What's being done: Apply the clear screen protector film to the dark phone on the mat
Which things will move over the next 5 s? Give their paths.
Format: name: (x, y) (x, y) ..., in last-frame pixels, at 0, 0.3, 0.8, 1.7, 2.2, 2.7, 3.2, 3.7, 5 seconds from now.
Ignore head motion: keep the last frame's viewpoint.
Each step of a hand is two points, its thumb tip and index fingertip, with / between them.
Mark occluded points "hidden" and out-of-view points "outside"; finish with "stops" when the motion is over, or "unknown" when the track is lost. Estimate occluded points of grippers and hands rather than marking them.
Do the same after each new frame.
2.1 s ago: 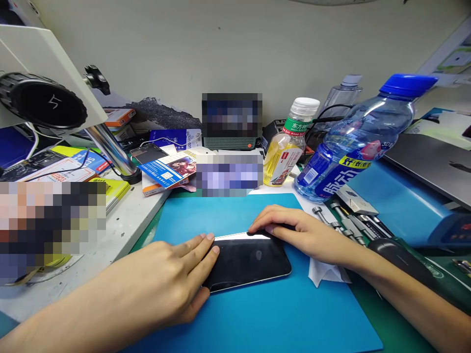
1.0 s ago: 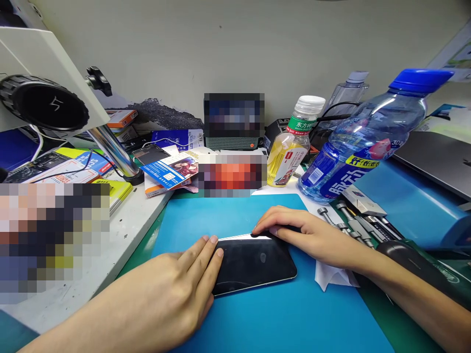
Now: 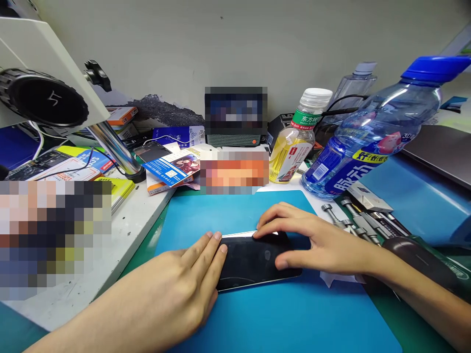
left hand: (207, 278)/(227, 251) (213, 271)/(228, 249) (212, 276)/(227, 249) (213, 273)/(228, 249) (208, 278)/(228, 250) (206, 282)/(228, 251) (215, 272)/(229, 247) (209, 273)/(228, 248) (211, 274)/(227, 250)
right hand: (272, 267)/(255, 241) (273, 291)/(248, 241) stops

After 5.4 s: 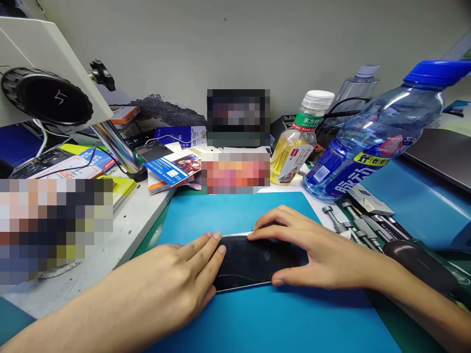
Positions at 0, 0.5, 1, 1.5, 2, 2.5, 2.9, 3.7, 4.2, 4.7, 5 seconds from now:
left hand: (215, 276)/(226, 251) (214, 274)/(228, 251) (213, 271)/(227, 250) (212, 270)/(226, 248) (211, 273)/(228, 252) (210, 272)/(228, 250) (210, 273)/(227, 250) (209, 281)/(226, 252) (221, 280)/(227, 249) (223, 285)/(227, 248) (222, 286)/(227, 249)

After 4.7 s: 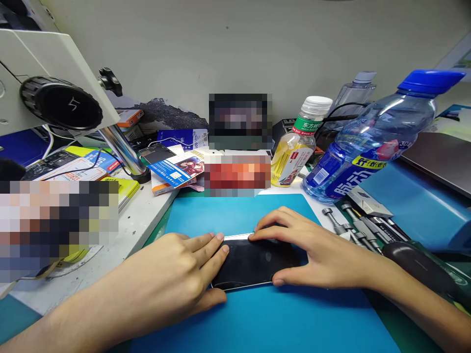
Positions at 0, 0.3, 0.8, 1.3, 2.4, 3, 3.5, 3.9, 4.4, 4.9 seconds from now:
left hand: (225, 286)/(229, 248) (224, 286)/(229, 250) (229, 291)/(230, 250) (230, 287)/(230, 249) (227, 288)/(230, 249) (226, 289)/(230, 249) (229, 287)/(230, 250) (231, 285)/(231, 248) (227, 275)/(231, 251) (219, 272)/(229, 249)

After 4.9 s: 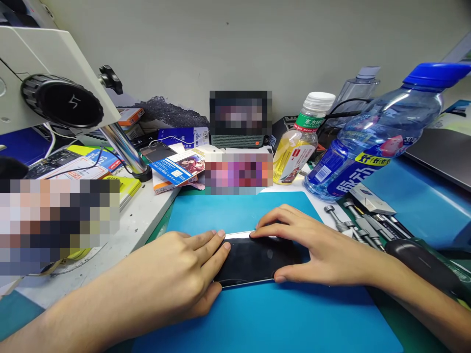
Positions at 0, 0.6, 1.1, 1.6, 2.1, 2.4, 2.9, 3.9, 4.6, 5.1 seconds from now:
left hand: (221, 269)/(231, 247) (210, 267)/(229, 248) (209, 266)/(228, 249) (213, 270)/(229, 246) (206, 274)/(230, 250) (204, 276)/(228, 250) (212, 270)/(229, 247) (219, 274)/(231, 247) (230, 278)/(230, 247) (220, 271)/(230, 246)

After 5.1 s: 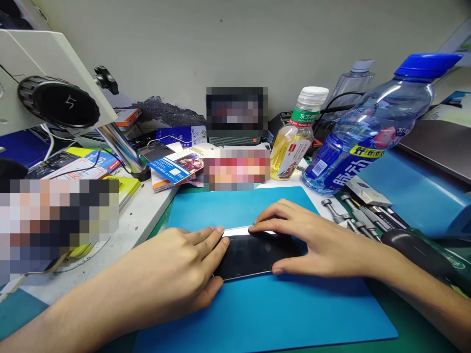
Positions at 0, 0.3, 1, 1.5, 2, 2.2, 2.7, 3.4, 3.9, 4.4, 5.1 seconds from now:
left hand: (219, 264)/(229, 240) (219, 264)/(229, 240) (219, 266)/(230, 241) (218, 262)/(229, 241) (213, 257)/(229, 242) (225, 267)/(228, 241) (224, 289)/(233, 230) (222, 295)/(233, 232) (221, 280)/(231, 237) (239, 270)/(236, 233) (240, 272)/(238, 233)
right hand: (272, 276)/(250, 232) (272, 276)/(250, 232) (272, 275)/(250, 233) (271, 276)/(250, 233) (271, 274)/(250, 232) (270, 275)/(251, 233) (271, 272)/(251, 232) (226, 278)/(221, 261) (294, 235)/(288, 230) (288, 230)/(283, 229) (286, 229)/(285, 232)

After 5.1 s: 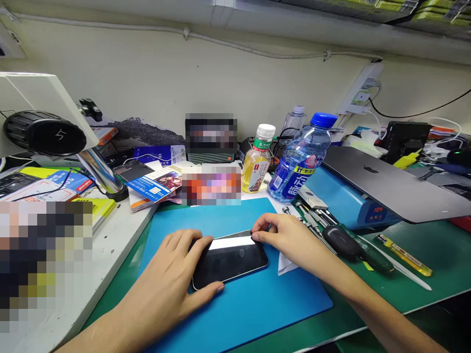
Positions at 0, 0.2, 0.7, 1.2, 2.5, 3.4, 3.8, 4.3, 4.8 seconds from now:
right hand: (253, 233)/(253, 236) (254, 231)/(253, 235) (247, 235)/(252, 234) (246, 234)/(249, 225) (245, 238)/(248, 232) (244, 231)/(252, 233) (246, 236)/(249, 229) (265, 270)/(243, 232) (262, 278)/(242, 238)

